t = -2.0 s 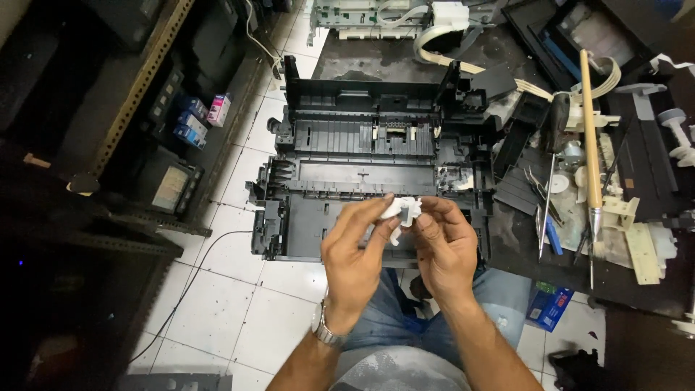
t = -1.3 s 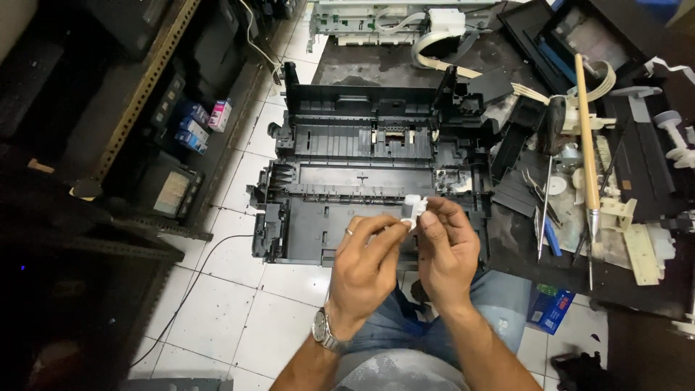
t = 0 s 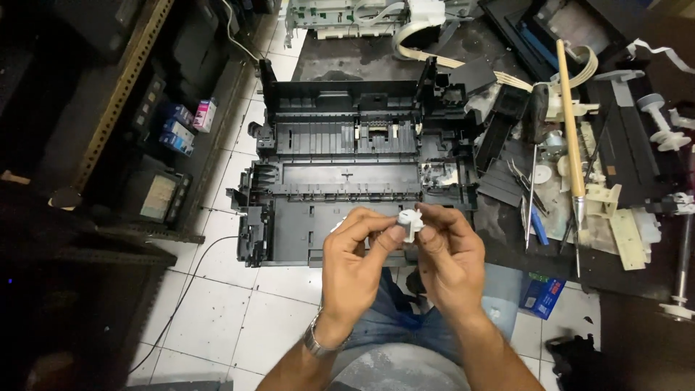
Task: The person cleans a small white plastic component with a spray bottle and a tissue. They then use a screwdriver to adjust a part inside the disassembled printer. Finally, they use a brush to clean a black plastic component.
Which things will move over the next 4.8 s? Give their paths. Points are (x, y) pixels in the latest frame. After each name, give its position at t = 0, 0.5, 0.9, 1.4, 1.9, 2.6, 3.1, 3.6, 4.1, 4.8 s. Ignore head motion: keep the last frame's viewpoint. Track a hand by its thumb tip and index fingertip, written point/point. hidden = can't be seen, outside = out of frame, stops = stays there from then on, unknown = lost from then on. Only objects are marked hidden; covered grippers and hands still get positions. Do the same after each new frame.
small white plastic roller assembly with grey rubber: (409, 224) (399, 222) (425, 274) (406, 247) (389, 218) (380, 219) (381, 227) (396, 231) (415, 258) (391, 307)
crumpled white tissue: (338, 226) (338, 226) (338, 226) (338, 226) (338, 226) (338, 226) (338, 226) (338, 226) (338, 226) (452, 191)
left hand: (401, 228)/(404, 222) (400, 232)/(395, 222) (402, 283)/(424, 248) (406, 259)/(390, 247) (395, 233)/(380, 213) (364, 228)/(368, 213) (379, 240)/(370, 226) (394, 244)/(381, 221) (330, 230)/(324, 210) (452, 193)/(453, 187)
right hand: (424, 232)/(424, 211) (414, 234)/(413, 212) (444, 276)/(439, 256) (421, 268)/(418, 235) (412, 240)/(403, 211) (389, 249)/(386, 217) (398, 250)/(398, 222) (408, 261)/(409, 228) (419, 273)/(431, 247) (387, 315)/(385, 297)

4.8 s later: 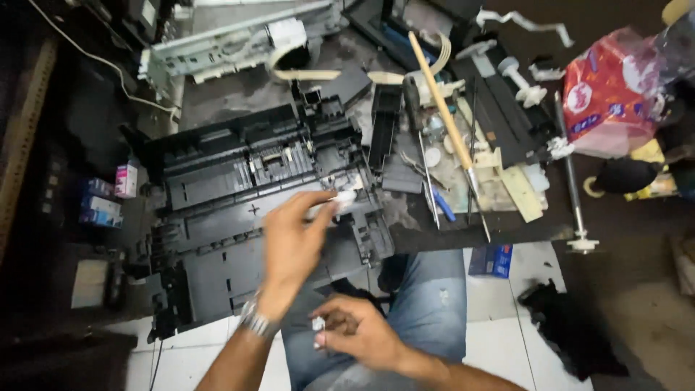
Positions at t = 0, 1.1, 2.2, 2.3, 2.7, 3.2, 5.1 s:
small white plastic roller assembly with grey rubber: (319, 329) (317, 308) (320, 282) (325, 265) (319, 187) (285, 161) (387, 235)
crumpled white tissue: (343, 200) (494, 111) stops
black plastic printer chassis: (261, 209) (259, 209) (205, 213) (199, 210) (199, 220) (223, 252) hidden
left hand: (334, 204)/(337, 198) (238, 143)/(242, 118) (126, 150)/(114, 163) (104, 155)/(92, 174) (83, 228)/(46, 229) (133, 306)/(94, 288) unknown
right hand: (316, 338)/(312, 320) (320, 303)/(309, 292) (328, 286)/(314, 261) (332, 270)/(316, 245) (329, 179)/(311, 169) (285, 153)/(275, 150) (393, 240)/(389, 218)

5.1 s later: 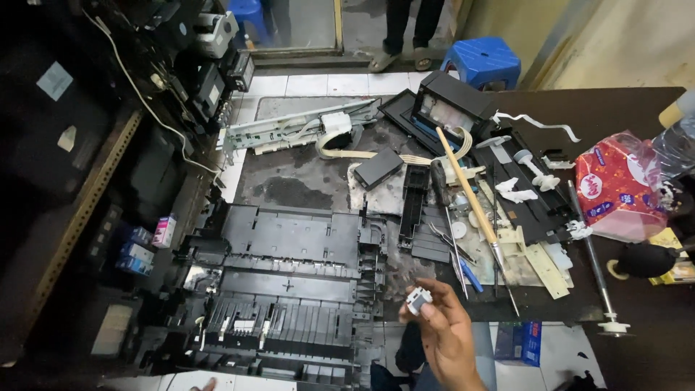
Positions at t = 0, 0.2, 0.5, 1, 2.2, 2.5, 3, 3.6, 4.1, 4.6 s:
small white plastic roller assembly with grey rubber: (418, 300) (414, 321) (413, 336) (430, 341) (393, 335) (391, 337) (366, 288) (330, 253) (331, 241) (221, 223)
black plastic printer chassis: hidden (282, 287) (278, 285) (275, 288) (274, 201) (278, 193) (272, 186) (266, 192) (262, 197) (269, 188)
right hand: (425, 305)/(420, 284) (420, 324)/(416, 306) (422, 335)/(414, 321) (441, 335)/(428, 326) (406, 327)/(391, 317) (399, 332)/(390, 320) (370, 301)/(378, 278) (331, 271)/(333, 248) (335, 251)/(338, 236) (232, 226)/(231, 218)

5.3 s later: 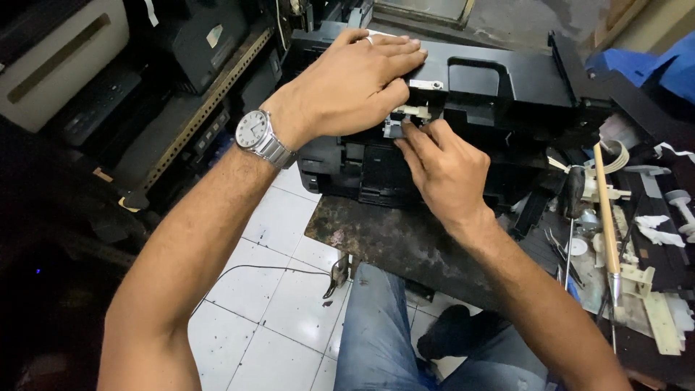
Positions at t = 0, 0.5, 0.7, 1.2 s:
left hand: (403, 82)/(425, 52) (378, 101)/(400, 82) (379, 98)/(397, 95) (389, 94)/(379, 108)
right hand: (401, 135)/(408, 126) (408, 122)/(417, 128) (410, 121)/(422, 126) (403, 119)/(433, 69)

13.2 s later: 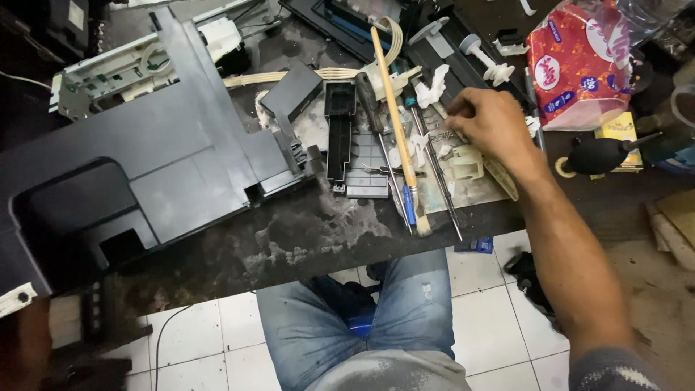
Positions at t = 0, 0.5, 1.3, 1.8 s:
black plastic printer chassis: hidden hidden (187, 318) (181, 265)
right hand: (446, 124)/(452, 113) (374, 211)/(330, 204) (344, 314)/(329, 255) (319, 304)/(321, 234)

